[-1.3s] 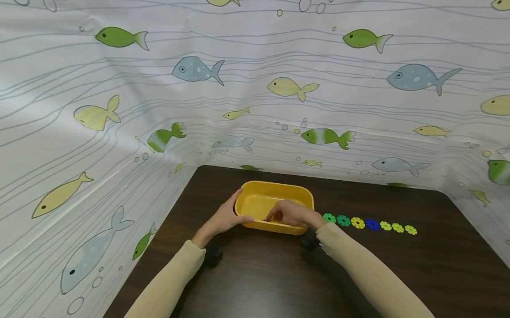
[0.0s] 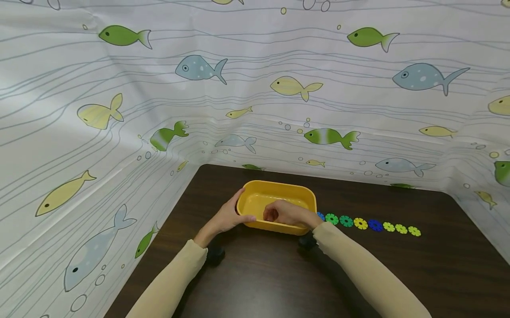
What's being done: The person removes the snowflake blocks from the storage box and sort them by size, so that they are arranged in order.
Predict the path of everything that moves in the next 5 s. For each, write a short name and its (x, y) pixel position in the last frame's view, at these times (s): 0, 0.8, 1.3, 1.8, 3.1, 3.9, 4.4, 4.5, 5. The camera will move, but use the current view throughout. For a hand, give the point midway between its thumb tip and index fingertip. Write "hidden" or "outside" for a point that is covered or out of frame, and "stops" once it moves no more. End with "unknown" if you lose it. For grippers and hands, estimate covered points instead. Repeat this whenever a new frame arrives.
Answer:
purple snowflake block: hidden hidden hidden hidden (288, 211) (336, 214) (378, 218) (387, 218) (416, 222)
right hand: (264, 225) (264, 225) (265, 225) (267, 226) (283, 215) (332, 217) (375, 220) (383, 221) (414, 224)

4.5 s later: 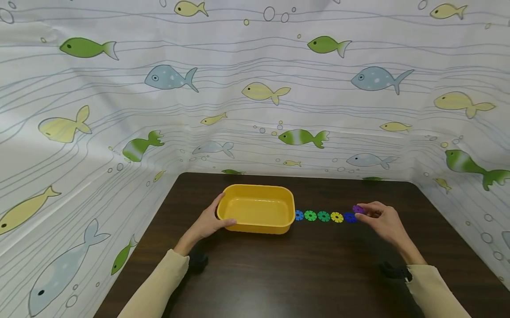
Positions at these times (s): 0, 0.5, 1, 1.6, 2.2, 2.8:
purple snowflake block: (359, 209) (385, 211) (396, 217) stops
right hand: (355, 212) (384, 213) (396, 218) (398, 219) (399, 220) (404, 216)

